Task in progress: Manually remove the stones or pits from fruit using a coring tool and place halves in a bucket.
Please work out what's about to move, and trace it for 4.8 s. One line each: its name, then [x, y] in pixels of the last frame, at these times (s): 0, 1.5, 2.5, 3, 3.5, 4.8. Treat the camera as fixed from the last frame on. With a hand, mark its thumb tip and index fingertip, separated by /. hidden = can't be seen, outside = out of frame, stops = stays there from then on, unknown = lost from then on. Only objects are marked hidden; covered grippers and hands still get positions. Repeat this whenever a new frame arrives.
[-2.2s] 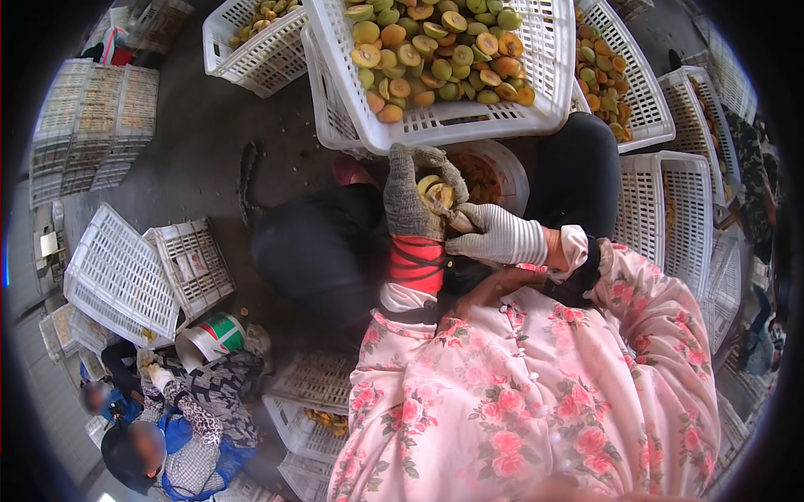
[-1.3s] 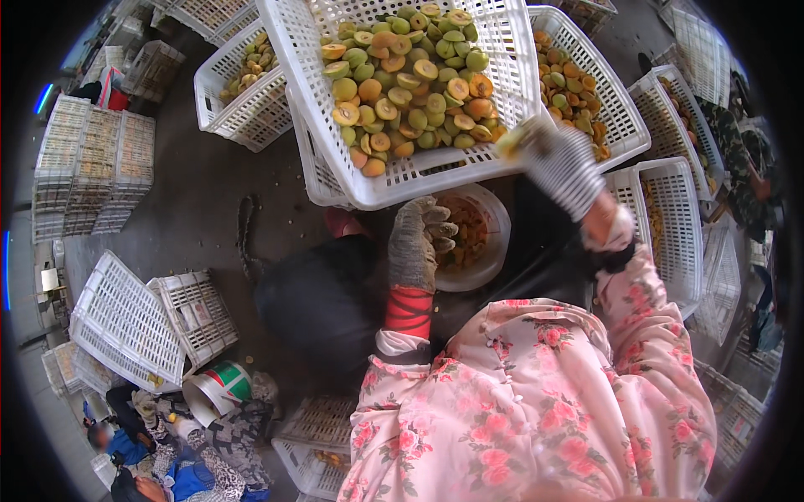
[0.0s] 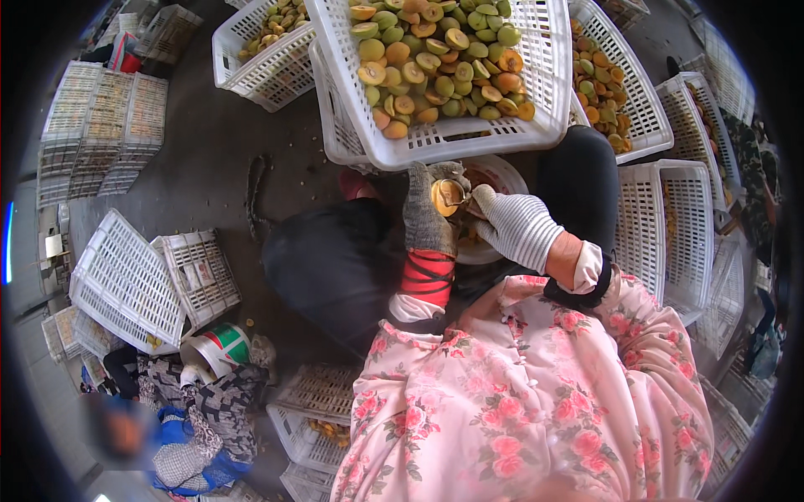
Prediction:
metal loop coring tool: [466, 203] [451, 176] [609, 66] [410, 68] [432, 167] [472, 197]
orange fruit half: [446, 196] [453, 205] [594, 85] hidden hidden hidden
left hand: [411, 168]/[446, 164] [448, 182]/[447, 170] [467, 186]/[471, 182] [457, 188]/[458, 175] [439, 181]/[427, 162] [433, 174]/[444, 163]
right hand: [480, 226]/[483, 199] [464, 199]/[475, 186] [577, 99]/[586, 83] [423, 88]/[424, 68] [453, 192]/[448, 152] [482, 224]/[489, 208]

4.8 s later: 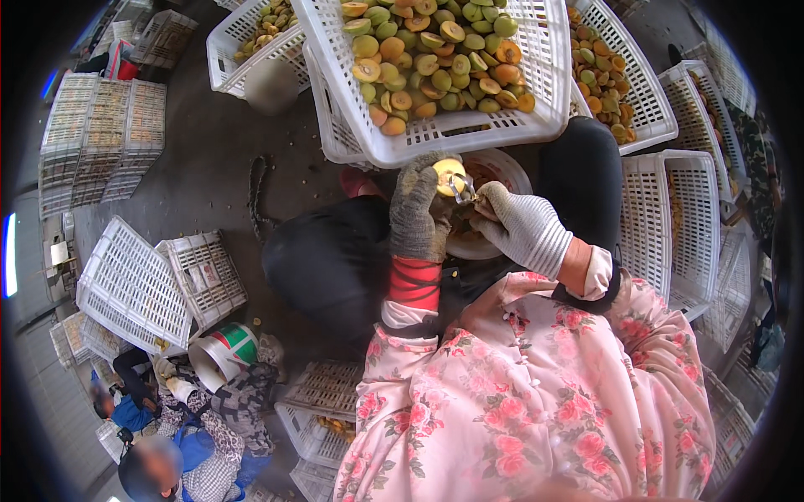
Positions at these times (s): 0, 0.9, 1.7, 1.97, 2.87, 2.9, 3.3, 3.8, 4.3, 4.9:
metal loop coring tool: [470, 193] [454, 191] [458, 225] [458, 225] [575, 51] [560, 64] [483, 61] [452, 190] [458, 196] [474, 186]
yellow-orange fruit half: [448, 176] [435, 186] [447, 203] [438, 203] hidden hidden hidden hidden hidden hidden
left hand: [428, 172]/[440, 160] [425, 171]/[433, 163] [442, 179]/[450, 183] [407, 165]/[439, 175] [440, 165]/[455, 166] [443, 167]/[455, 166] [437, 172]/[455, 170] [426, 168]/[439, 163] [419, 172]/[435, 168] [393, 173]/[443, 154]
right hand: [481, 222]/[488, 204] [472, 224]/[466, 191] [463, 255]/[475, 242] [468, 261]/[478, 248] [555, 74]/[563, 62] [540, 74]/[548, 63] [482, 70]/[492, 62] [466, 211]/[462, 185] [473, 225]/[468, 194] [472, 225]/[472, 209]

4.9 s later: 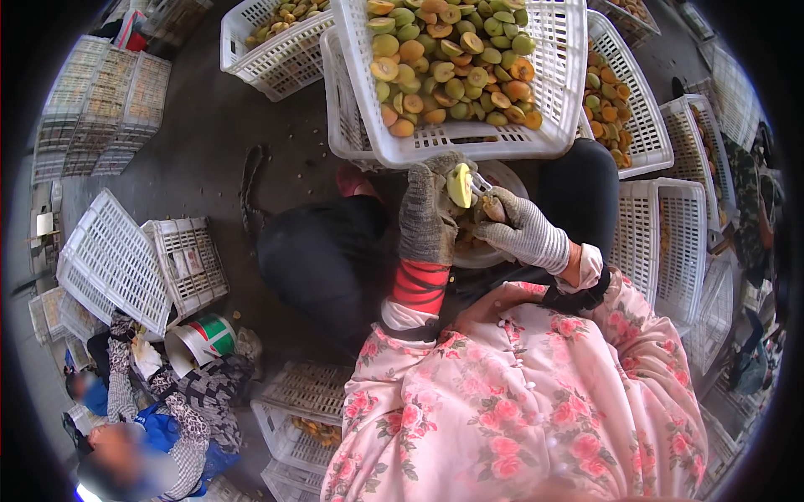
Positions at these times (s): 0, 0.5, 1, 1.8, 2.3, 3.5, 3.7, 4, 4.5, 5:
metal loop coring tool: [484, 193] [473, 197] [458, 210] [472, 225] [462, 252] [498, 68] [473, 99] [466, 167] [460, 215] [463, 223]
green fruit half: [460, 186] [454, 195] [445, 191] [454, 208] [435, 199] hidden hidden hidden hidden hidden
green fruit half: hidden hidden hidden hidden hidden hidden [455, 120] [442, 186] [446, 202] [450, 203]
left hand: [408, 170]/[457, 159] [422, 164]/[465, 177] [430, 174]/[450, 175] [437, 164]/[463, 192] [400, 161]/[435, 174] [448, 170]/[462, 171] [417, 169]/[436, 161] [409, 163]/[445, 157] [411, 168]/[451, 180] [421, 165]/[457, 190]
right hand: [478, 230]/[479, 215] [491, 220]/[492, 205] [465, 242]/[466, 224] [477, 250]/[485, 245] [479, 259]/[483, 246] [483, 82]/[493, 79] [463, 125]/[472, 124] [466, 196]/[473, 171] [471, 237]/[470, 216] [460, 248]/[479, 248]

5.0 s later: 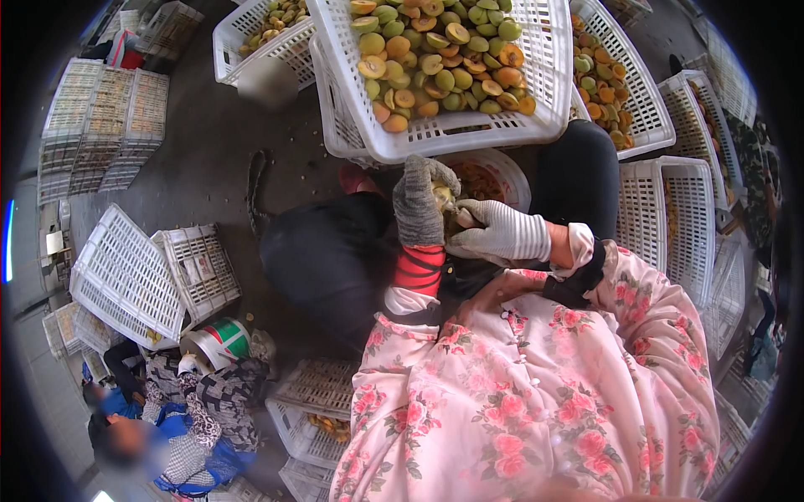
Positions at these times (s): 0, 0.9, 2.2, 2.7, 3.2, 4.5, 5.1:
metal loop coring tool: [456, 213] [453, 209] [462, 150] [626, 75] [484, 81] [458, 213] [454, 204]
green fruit half: [441, 195] [438, 191] [461, 187] [602, 74] hidden hidden hidden
left hand: [409, 160]/[448, 181] [437, 174]/[440, 181] [419, 156]/[446, 153] [438, 167]/[452, 169] [445, 165]/[460, 170] [427, 170]/[433, 152] [425, 176]/[434, 162]
right hand: [455, 239]/[474, 238] [453, 245]/[459, 241] [470, 182]/[462, 177] [599, 83]/[607, 77] [491, 93]/[493, 88] [475, 226]/[479, 205] [451, 233]/[456, 222]

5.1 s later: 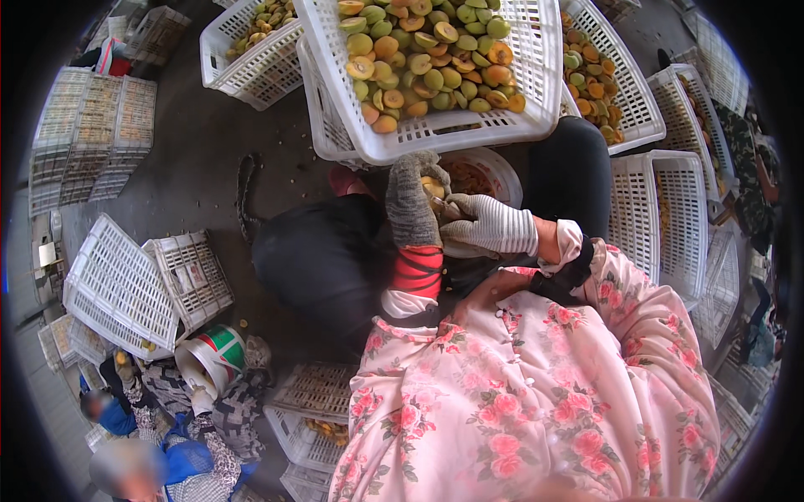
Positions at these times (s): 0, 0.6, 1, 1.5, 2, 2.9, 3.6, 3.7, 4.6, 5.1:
metal loop coring tool: [446, 205] [476, 206] [465, 157] [412, 62] [406, 78] [431, 144] [445, 206] [448, 211] [448, 226] [472, 203]
orange fruit half: [431, 190] [423, 187] [462, 187] hidden hidden hidden hidden hidden hidden hidden
large yellow fruit half: [359, 68] [359, 68] [359, 68] [359, 68] [375, 74] [412, 168] [428, 193] [430, 196] [433, 197] [422, 194]
left hand: [416, 177]/[424, 162] [395, 159]/[417, 150] [421, 167]/[438, 157] [427, 170]/[441, 166] [408, 166]/[423, 157] [387, 164]/[405, 151] [399, 168]/[428, 175] [402, 167]/[429, 178] [396, 163]/[432, 169] [392, 160]/[412, 153]
right hand: [445, 233]/[448, 223] [486, 221]/[488, 208] [476, 179]/[473, 161] [413, 89]/[420, 64] [398, 99]/[404, 87] [422, 162]/[427, 152] [447, 229]/[453, 215] [446, 233]/[452, 221] [452, 244]/[457, 237] [487, 225]/[489, 207]

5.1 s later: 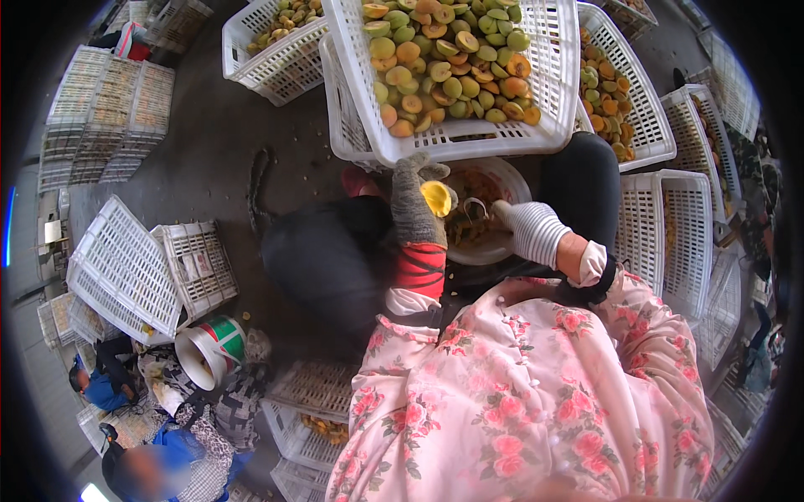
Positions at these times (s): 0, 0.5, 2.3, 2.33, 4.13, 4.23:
metal loop coring tool: [484, 211] [610, 87] [455, 213] [455, 213] [450, 59] [459, 67]
large yellow fruit half: [436, 198] [589, 95] hidden hidden hidden hidden
left hand: [409, 163]/[428, 158] [442, 170]/[457, 172] [422, 173]/[442, 166] [422, 172]/[443, 166] [447, 174]/[461, 174] [446, 171]/[455, 168]
right hand: [497, 233]/[500, 216] [580, 105]/[584, 93] [461, 233]/[466, 233] [460, 236]/[466, 244] [452, 79]/[457, 63] [457, 86]/[460, 73]

